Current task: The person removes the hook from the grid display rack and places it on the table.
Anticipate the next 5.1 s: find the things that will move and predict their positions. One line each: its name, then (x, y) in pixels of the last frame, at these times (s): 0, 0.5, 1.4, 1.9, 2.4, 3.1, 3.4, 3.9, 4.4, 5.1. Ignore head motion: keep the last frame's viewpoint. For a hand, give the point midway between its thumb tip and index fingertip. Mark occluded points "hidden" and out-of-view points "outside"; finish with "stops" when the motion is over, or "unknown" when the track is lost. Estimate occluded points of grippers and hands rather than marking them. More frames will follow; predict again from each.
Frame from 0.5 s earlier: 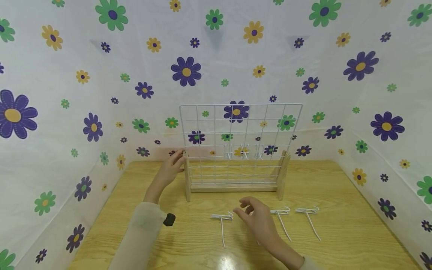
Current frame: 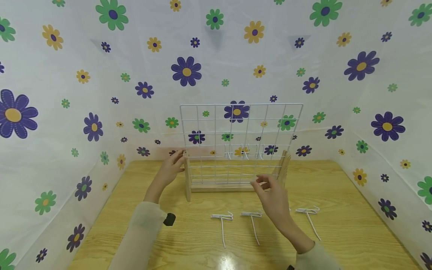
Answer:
short white metal hook: (259, 154) (259, 154) (259, 154) (261, 151) (263, 148) (271, 148) (279, 153) (295, 165) (305, 176) (309, 193)
right hand: (254, 179) (265, 164) (260, 157) (263, 154) (266, 151) (278, 152) (285, 157) (300, 170) (310, 181) (313, 196)

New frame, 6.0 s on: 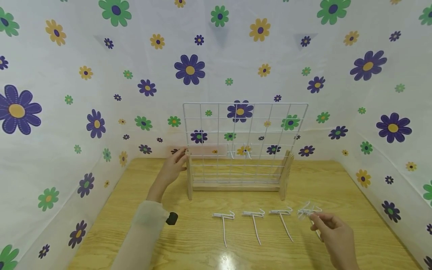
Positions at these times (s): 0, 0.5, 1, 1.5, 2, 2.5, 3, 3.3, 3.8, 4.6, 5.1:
short white metal hook: (307, 213) (305, 219) (302, 222) (301, 225) (301, 227) (301, 229) (302, 230) (302, 231) stops
right hand: (308, 213) (306, 217) (305, 221) (304, 223) (302, 226) (305, 230) (305, 235) (304, 237) (306, 240) stops

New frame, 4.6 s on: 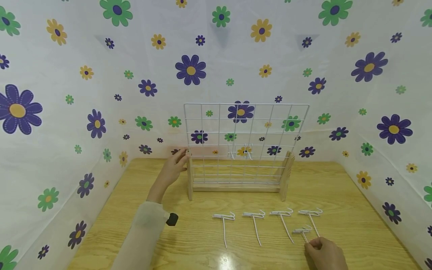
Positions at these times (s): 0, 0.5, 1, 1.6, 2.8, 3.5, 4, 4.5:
right hand: (307, 243) (307, 242) (305, 231) (289, 199) (259, 163) (251, 158) (250, 158) (253, 155)

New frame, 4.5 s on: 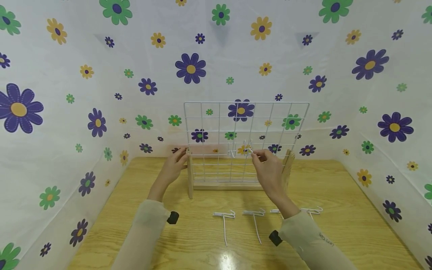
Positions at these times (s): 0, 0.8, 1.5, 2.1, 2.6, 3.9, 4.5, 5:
short white metal hook: (250, 150) (257, 149) (270, 153) (277, 158) (281, 165) (283, 184) (279, 196) (279, 205)
right hand: (253, 153) (260, 153) (273, 158) (283, 165) (285, 171) (287, 191) (283, 201) (282, 210)

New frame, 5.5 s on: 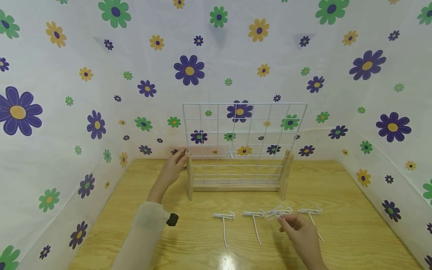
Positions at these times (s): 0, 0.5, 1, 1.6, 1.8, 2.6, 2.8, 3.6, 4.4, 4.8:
short white metal hook: (274, 214) (272, 221) (271, 225) (272, 227) (272, 228) (273, 231) (273, 232) (274, 236) stops
right hand: (278, 217) (274, 221) (275, 225) (274, 228) (274, 229) (276, 238) (276, 239) (277, 246) (277, 248) (276, 240)

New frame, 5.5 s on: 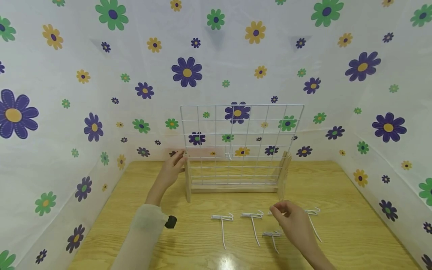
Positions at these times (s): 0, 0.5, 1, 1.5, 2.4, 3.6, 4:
right hand: (271, 206) (266, 184) (257, 170) (246, 160) (230, 157) (235, 154) (239, 155)

